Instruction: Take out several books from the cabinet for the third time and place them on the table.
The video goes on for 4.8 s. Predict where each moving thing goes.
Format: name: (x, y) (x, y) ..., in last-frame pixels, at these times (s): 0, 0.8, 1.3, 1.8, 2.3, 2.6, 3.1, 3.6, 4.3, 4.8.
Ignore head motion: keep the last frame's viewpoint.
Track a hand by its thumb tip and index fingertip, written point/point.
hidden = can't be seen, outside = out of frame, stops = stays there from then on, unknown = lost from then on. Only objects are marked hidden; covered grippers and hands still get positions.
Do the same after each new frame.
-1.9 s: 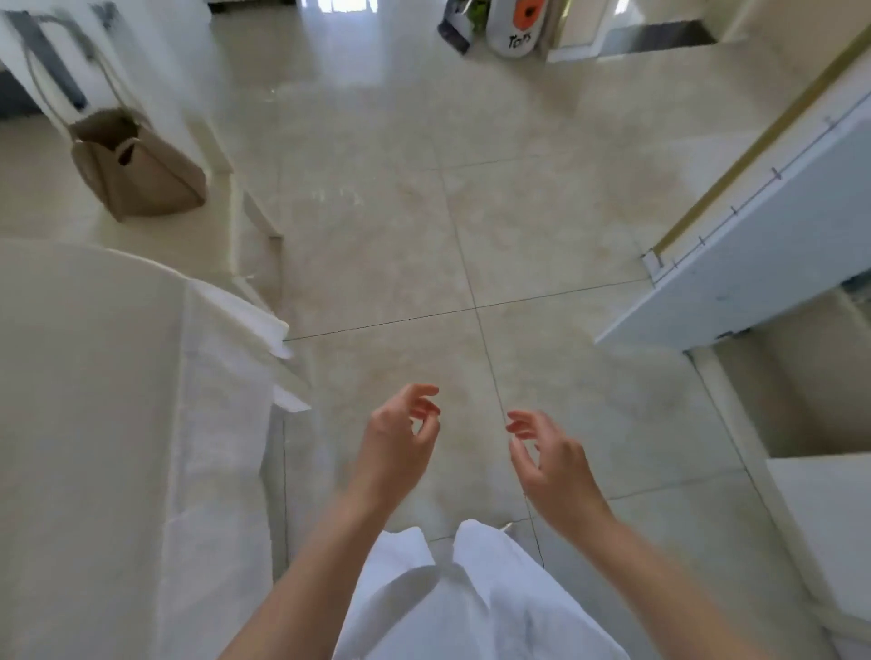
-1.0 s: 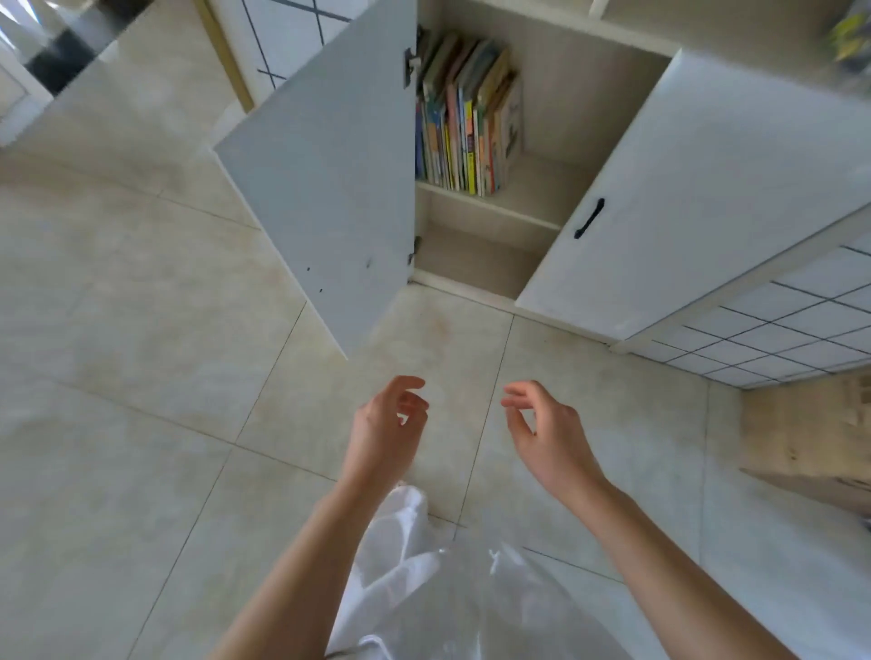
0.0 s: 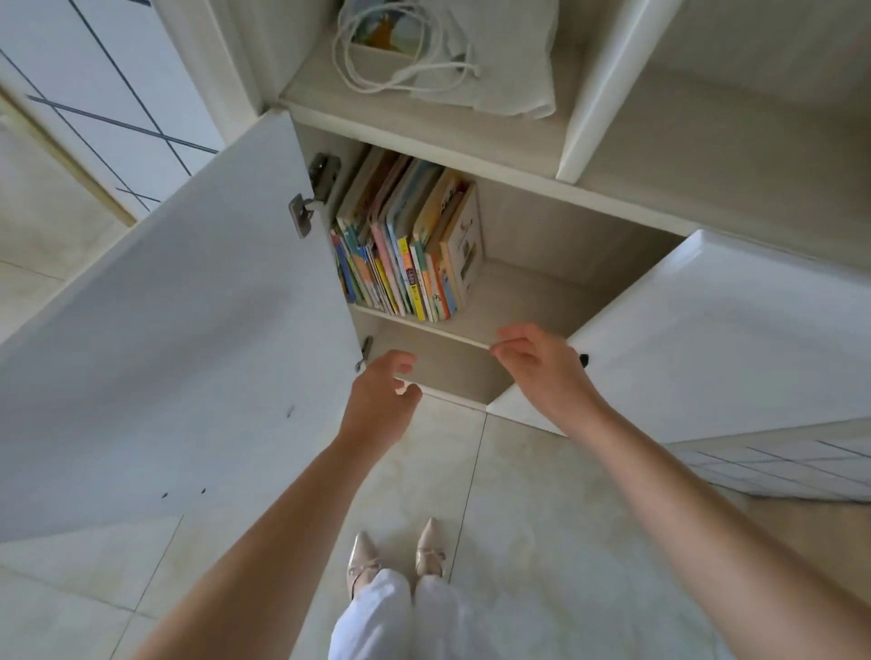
bunch of books with a white dog-picture cover: (453, 245) (446, 232) (461, 231) (469, 225) (467, 268) (460, 299) (464, 315) (443, 334) (389, 447) (341, 567)
left hand: (412, 385)/(417, 359) (435, 299)/(420, 271) (451, 305)/(439, 261) (471, 298)/(442, 254) (460, 309)/(441, 285) (440, 334)/(425, 300) (435, 340)/(419, 316) (416, 365)/(408, 335) (305, 460)/(264, 391) outside
right hand: (502, 345)/(494, 333) (394, 245)/(444, 201) (436, 247)/(461, 217) (447, 243)/(461, 252) (436, 289)/(448, 286) (465, 329)/(466, 298) (466, 308)/(469, 281) (468, 327)/(465, 293) (446, 384)/(424, 394) (353, 511)/(344, 507)

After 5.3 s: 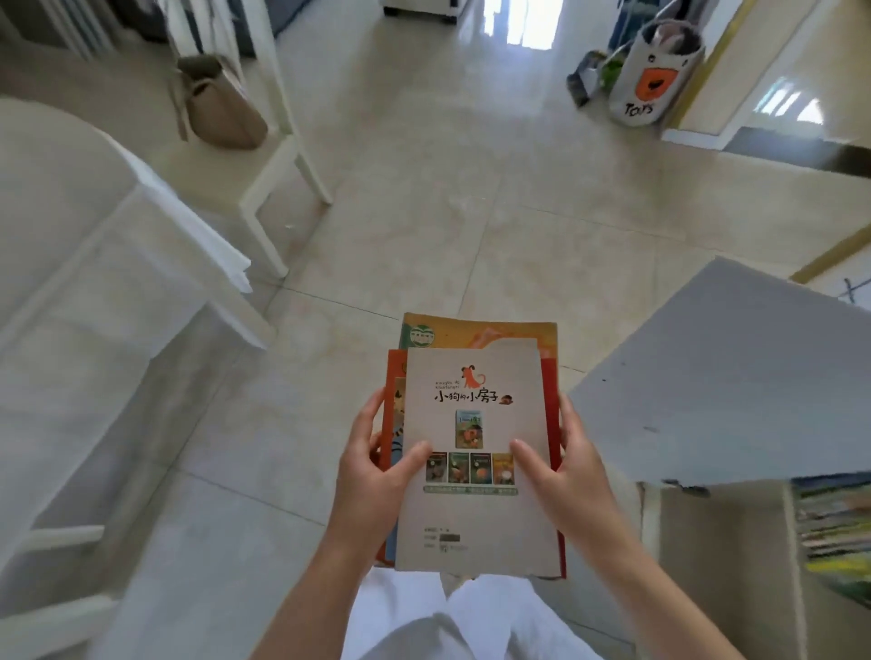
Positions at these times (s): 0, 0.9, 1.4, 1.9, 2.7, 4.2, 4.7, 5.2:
bunch of books with a white dog-picture cover: (474, 449) outside outside outside outside outside outside outside
left hand: (430, 441)/(393, 383) outside outside outside outside outside outside outside
right hand: (511, 440)/(535, 386) outside outside outside outside outside outside outside

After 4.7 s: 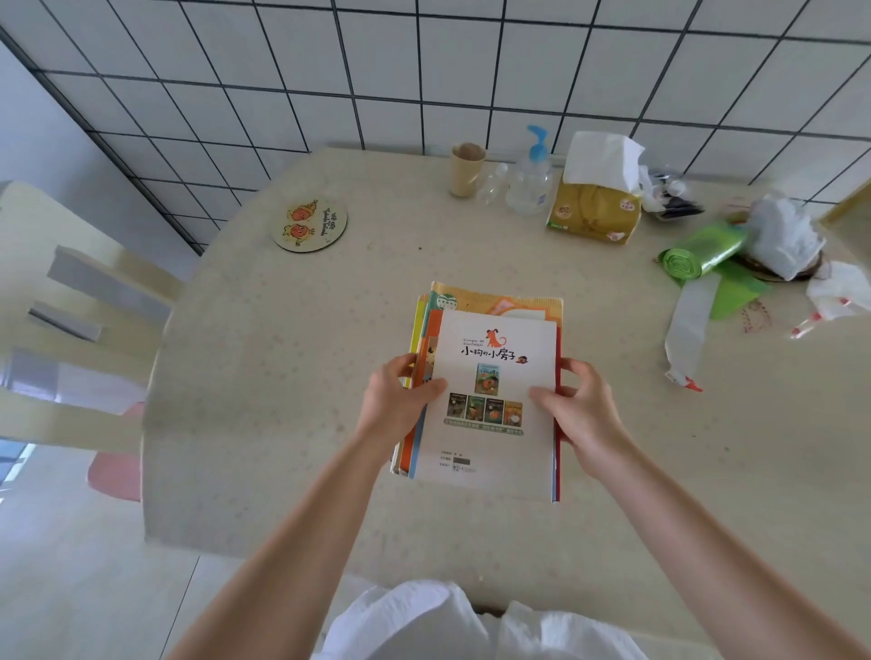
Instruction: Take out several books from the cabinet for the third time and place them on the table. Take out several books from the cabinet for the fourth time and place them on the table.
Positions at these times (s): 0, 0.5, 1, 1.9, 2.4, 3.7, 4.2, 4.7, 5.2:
bunch of books with a white dog-picture cover: (486, 395) (478, 381) (479, 378) (470, 381) (470, 381) hidden hidden hidden hidden
left hand: (440, 376)/(425, 356) (436, 370)/(423, 346) (434, 377)/(417, 345) (476, 446)/(492, 413) outside unknown
right hand: (533, 394)/(550, 363) (514, 378)/(535, 344) (498, 395)/(531, 337) (545, 486)/(581, 451) outside unknown

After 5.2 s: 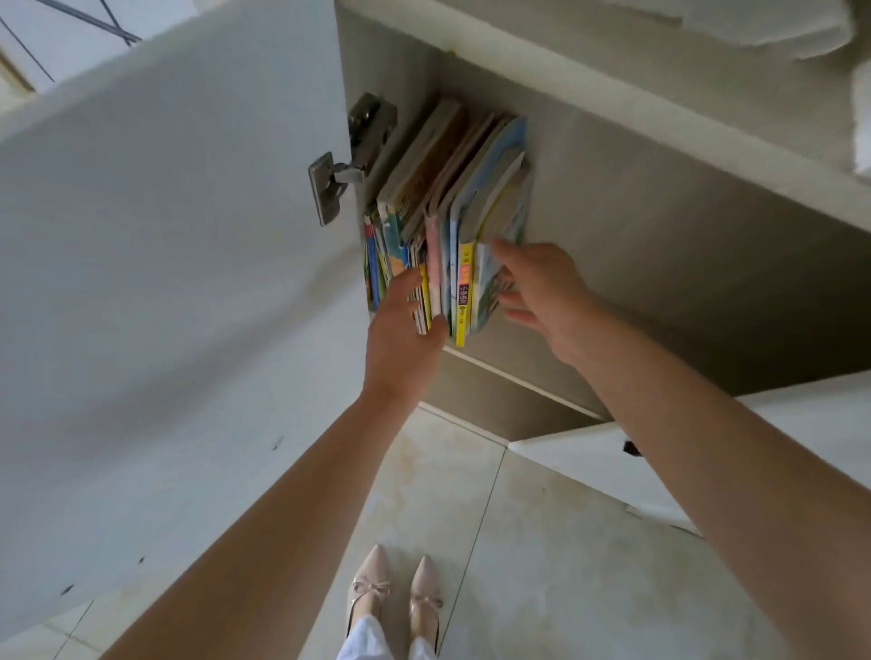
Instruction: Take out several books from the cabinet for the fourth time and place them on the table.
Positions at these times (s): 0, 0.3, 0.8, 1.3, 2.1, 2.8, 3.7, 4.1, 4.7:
bunch of books with a blue illustrated cover: (476, 225) (474, 225) (479, 219) (519, 226) (530, 314) (489, 373) (495, 480) (486, 656) outside
left hand: (444, 311)/(426, 266) (448, 284)/(424, 241) (458, 285)/(433, 230) (515, 307)/(475, 254) (529, 380)/(495, 340) (442, 412)/(437, 369) (455, 515)/(411, 452) outside/(326, 650) unknown
right hand: (491, 239)/(489, 260) (452, 184)/(480, 218) (456, 210)/(464, 237) (480, 212)/(489, 243) (485, 337)/(542, 303) (537, 372)/(530, 346) (596, 524)/(585, 461) outside unknown

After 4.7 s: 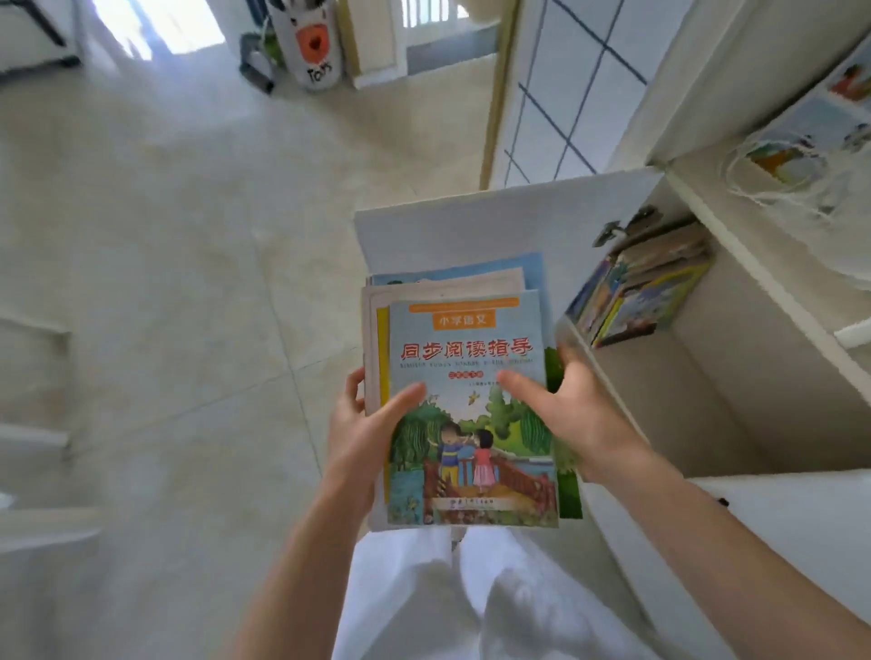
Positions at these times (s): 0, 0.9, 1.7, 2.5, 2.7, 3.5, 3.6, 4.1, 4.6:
bunch of books with a blue illustrated cover: (467, 397) outside outside outside outside outside outside outside outside
left hand: (430, 394)/(388, 366) outside outside outside unknown
right hand: (500, 370)/(516, 351) outside outside outside outside outside outside outside outside

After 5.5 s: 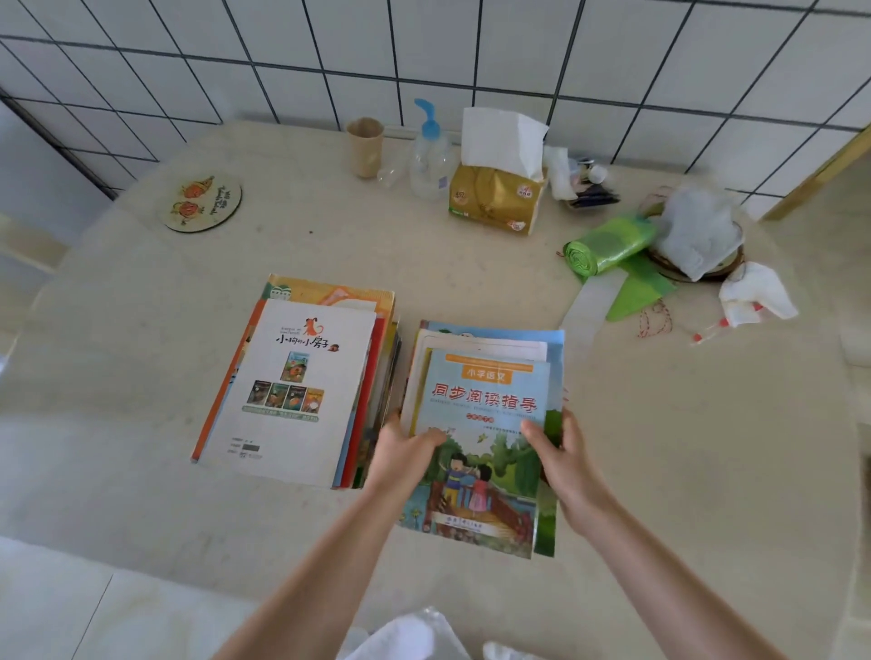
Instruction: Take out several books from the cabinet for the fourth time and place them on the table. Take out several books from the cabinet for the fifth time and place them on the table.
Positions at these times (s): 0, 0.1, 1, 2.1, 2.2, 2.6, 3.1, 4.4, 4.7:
bunch of books with a blue illustrated cover: (480, 438) (474, 434) (470, 431) (463, 417) (463, 417) (463, 417) hidden hidden hidden
left hand: (443, 433)/(426, 418) (438, 426)/(422, 412) (445, 448)/(398, 391) (413, 648)/(436, 631) outside outside unknown
right hand: (521, 421)/(536, 407) (515, 413)/(527, 401) (508, 468)/(525, 423) outside outside outside unknown

